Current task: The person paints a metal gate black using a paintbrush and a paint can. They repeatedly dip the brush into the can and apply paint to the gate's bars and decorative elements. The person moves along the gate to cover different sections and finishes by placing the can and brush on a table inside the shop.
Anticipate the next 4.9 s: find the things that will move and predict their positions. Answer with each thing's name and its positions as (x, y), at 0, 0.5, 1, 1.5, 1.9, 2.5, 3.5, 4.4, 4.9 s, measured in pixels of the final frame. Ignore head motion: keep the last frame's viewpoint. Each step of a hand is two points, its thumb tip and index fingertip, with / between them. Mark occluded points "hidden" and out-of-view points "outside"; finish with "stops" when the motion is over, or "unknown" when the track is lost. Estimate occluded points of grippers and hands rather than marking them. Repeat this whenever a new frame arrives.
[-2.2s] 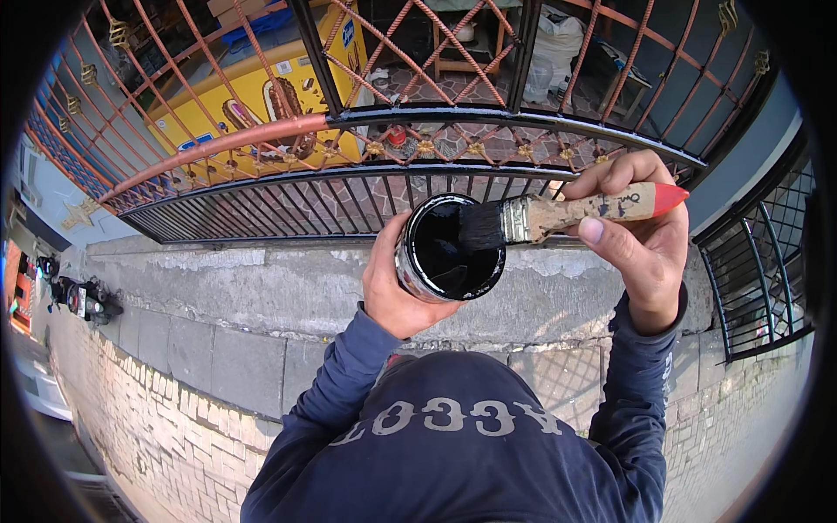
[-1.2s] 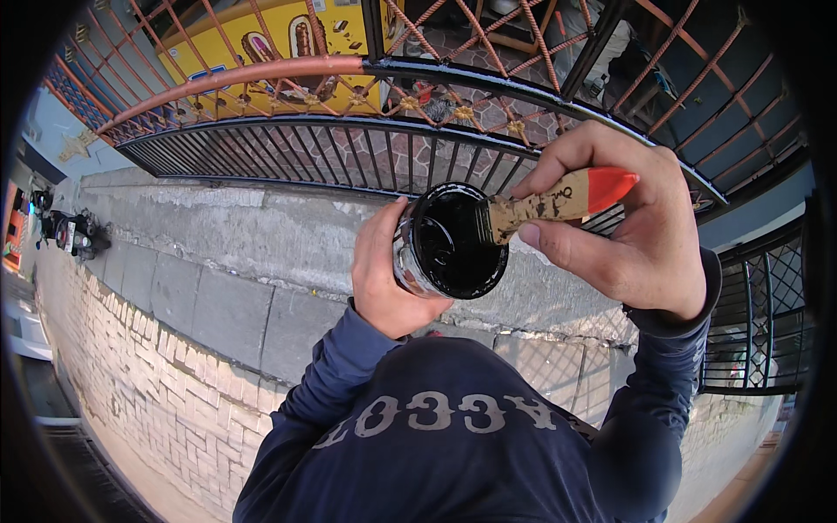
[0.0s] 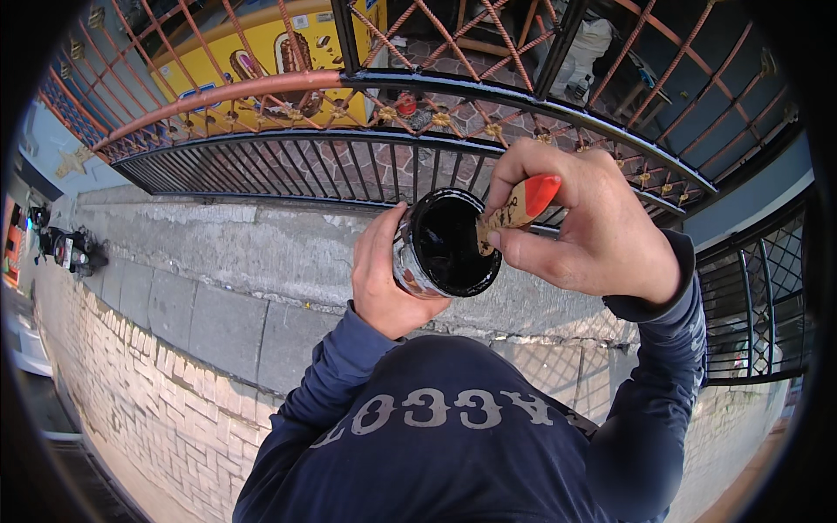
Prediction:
small can of black paint: (446, 245) (450, 249) (447, 254) (442, 249) (439, 251) (440, 239) (453, 257) (448, 258) (442, 262)
wooden paintbrush with red tip: (510, 214) (527, 219) (544, 221) (534, 227) (536, 222) (538, 211) (555, 240) (541, 234) (542, 249)
left hand: (444, 284)/(402, 204) (451, 287)/(408, 211) (451, 291)/(406, 215) (447, 290)/(400, 212) (447, 290)/(406, 213) (442, 265)/(408, 192) (458, 299)/(420, 216) (454, 300)/(404, 217) unknown
right hand: (511, 235)/(512, 200) (524, 240)/(531, 209) (537, 241)/(549, 205) (529, 251)/(544, 218) (522, 246)/(535, 214) (530, 228)/(537, 197) (554, 252)/(568, 224) (532, 235)/(567, 222) (542, 264)/(557, 244)

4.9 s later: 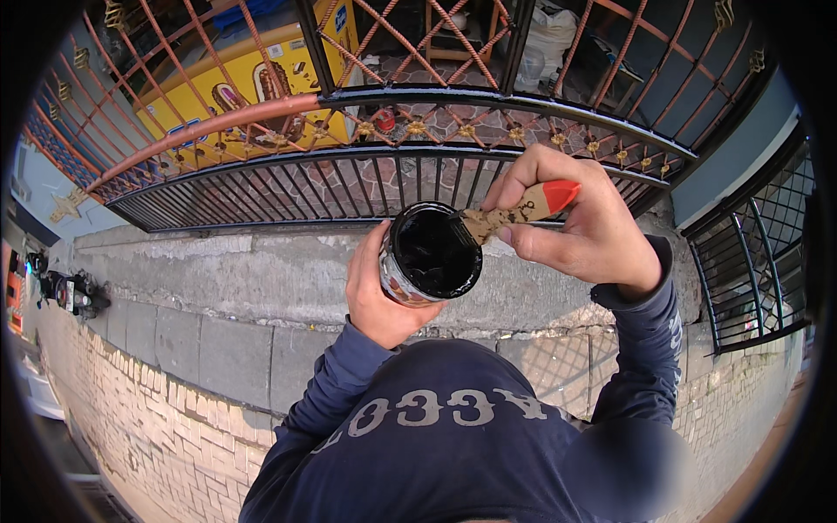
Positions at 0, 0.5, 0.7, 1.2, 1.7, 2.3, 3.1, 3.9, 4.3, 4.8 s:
small can of black paint: (427, 253) (422, 258) (427, 260) (427, 264) (436, 264) (421, 263) (414, 258) (395, 243) (397, 175) (387, 84)
wooden paintbrush with red tip: (506, 216) (543, 248) (523, 264) (557, 256) (564, 258) (497, 238) (506, 206) (565, 170) (594, 9) outside
right hand: (509, 231)/(518, 208) (548, 271)/(563, 271) (540, 273)/(547, 275) (579, 265)/(588, 269) (585, 267)/(588, 269) (485, 245)/(514, 215) (500, 186)/(521, 181) (592, 170)/(593, 178) (609, 23)/(613, 21) outside

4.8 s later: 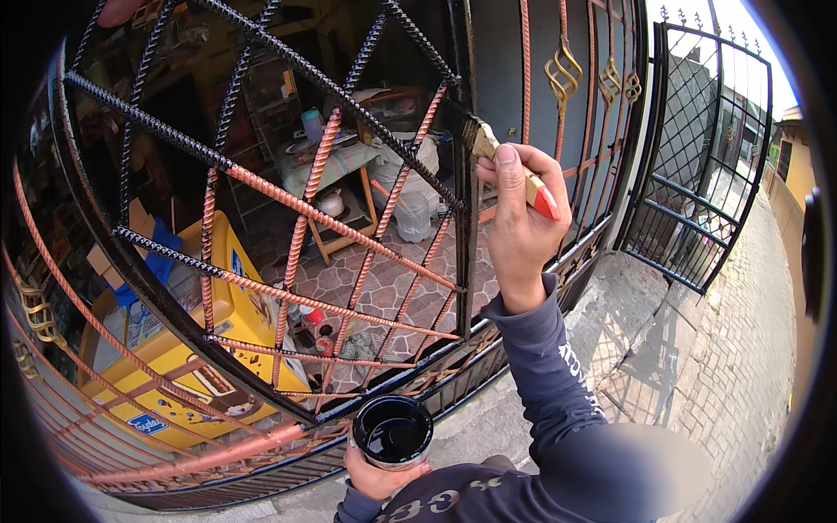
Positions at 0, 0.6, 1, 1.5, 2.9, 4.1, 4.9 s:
small can of black paint: (392, 433) (377, 419) (377, 413) (369, 410) (353, 410) (340, 416) (338, 421)
wooden paintbrush with red tip: (498, 158) (458, 145) (436, 143) (432, 151) (521, 130) (512, 141) (504, 157)
left hand: (431, 465)/(386, 414) (416, 453)/(369, 402) (413, 446)/(376, 394) (409, 442)/(376, 394) (397, 435)/(349, 388) (387, 430)/(334, 393) (382, 440)/(326, 400)
right hand: (504, 154)/(506, 149) (441, 165)/(455, 151) (426, 174)/(415, 143) (421, 180)/(411, 151) (543, 157)/(543, 143) (538, 168)/(536, 152) (526, 185)/(528, 169)

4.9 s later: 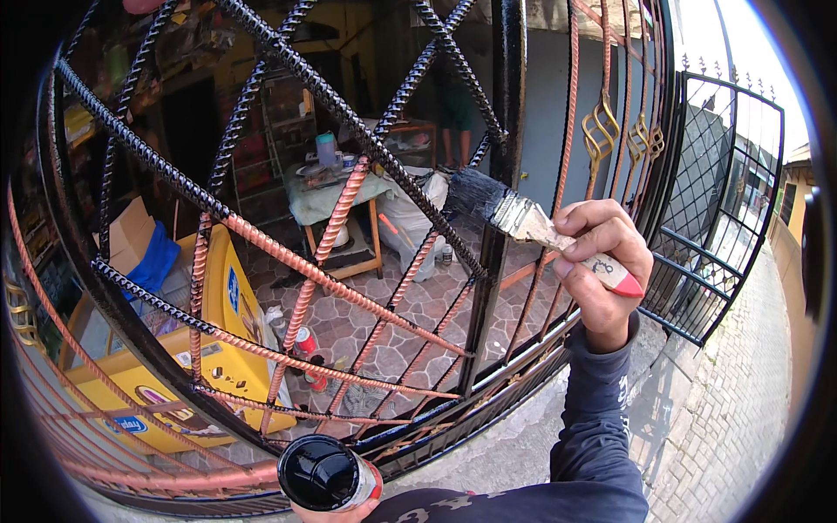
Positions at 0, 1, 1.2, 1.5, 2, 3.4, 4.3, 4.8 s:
small can of black paint: (327, 475) (319, 478) (319, 480) (318, 483) hidden (310, 488) (350, 483) (391, 482)
wooden paintbrush with red tip: (545, 233) (495, 274) (503, 277) (484, 277) (505, 284) (523, 252) (543, 251) (513, 267)
right hand: (566, 266)/(570, 249) (494, 320)/(504, 310) (495, 324)/(508, 318) (476, 325)/(481, 313) (515, 322)/(525, 320) (522, 258)/(528, 251) (538, 250)/(549, 245) (496, 288)/(523, 270)

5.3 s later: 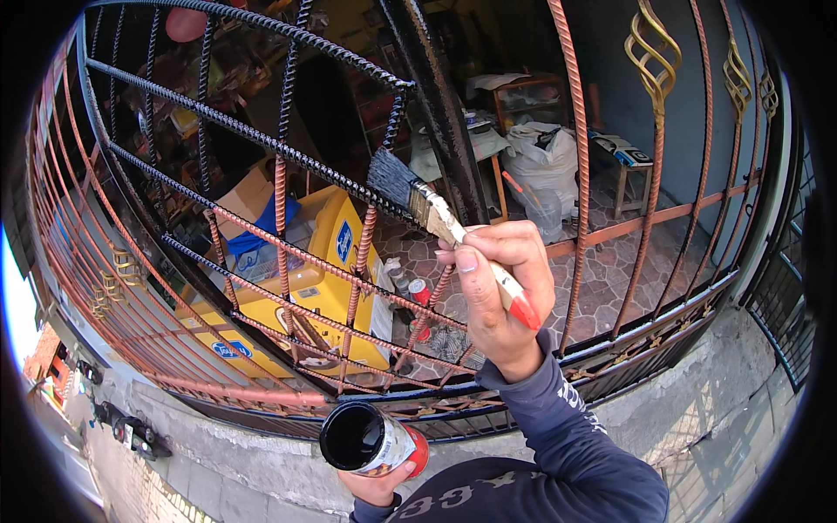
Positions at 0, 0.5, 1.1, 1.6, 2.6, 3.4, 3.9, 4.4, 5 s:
small can of black paint: (370, 441) (381, 436) (380, 445) (378, 449) (384, 450) (381, 454) stops
wooden paintbrush with red tip: (452, 233) (474, 235) (463, 226) (461, 237) (474, 222) (449, 199) (456, 204) (444, 207) (476, 239)
left hand: (413, 463)/(361, 425) (425, 461)/(378, 421) (427, 467)/(379, 428) (426, 472)/(377, 431) (433, 472)/(379, 428) (429, 478)/(378, 435) (432, 476)/(380, 434) (439, 475)/(391, 434) (434, 482)/(383, 440)
right hand: (449, 261)/(464, 247) (496, 255)/(494, 241) (470, 239)/(478, 227) (462, 251)/(470, 236) (474, 226)/(484, 211) (438, 220)/(452, 207) (442, 221)/(455, 205) (432, 226)/(445, 213) (475, 261)/(491, 246)

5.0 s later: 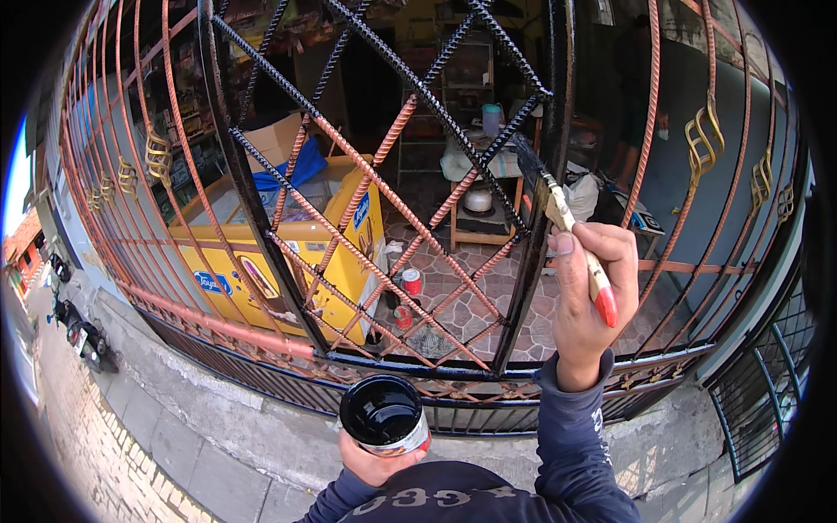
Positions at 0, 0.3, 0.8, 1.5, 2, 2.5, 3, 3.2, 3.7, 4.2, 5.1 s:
small can of black paint: (385, 417) (352, 415) (276, 449) (278, 444) (285, 436) (299, 436) (318, 443) stops
wooden paintbrush with red tip: (564, 222) (542, 280) (522, 177) (370, 149) (380, 138) (381, 159) (379, 87) (408, 80) (450, 131) (428, 170) (430, 190)
left hand: (425, 451)/(384, 400) (388, 454)/(353, 396) (297, 479)/(278, 433) (292, 469)/(279, 432) (301, 463)/(289, 429) (313, 462)/(301, 430) (331, 466)/(321, 435) stops
right hand: (557, 239)/(574, 230) (539, 311)/(557, 301) (530, 213)/(551, 200) (368, 203)/(351, 182) (382, 203)/(368, 182) (394, 187)/(374, 181) (372, 97)/(382, 79) (398, 97)/(412, 81) (449, 146)/(453, 136) (430, 181)/(433, 182) (422, 201)/(427, 200)

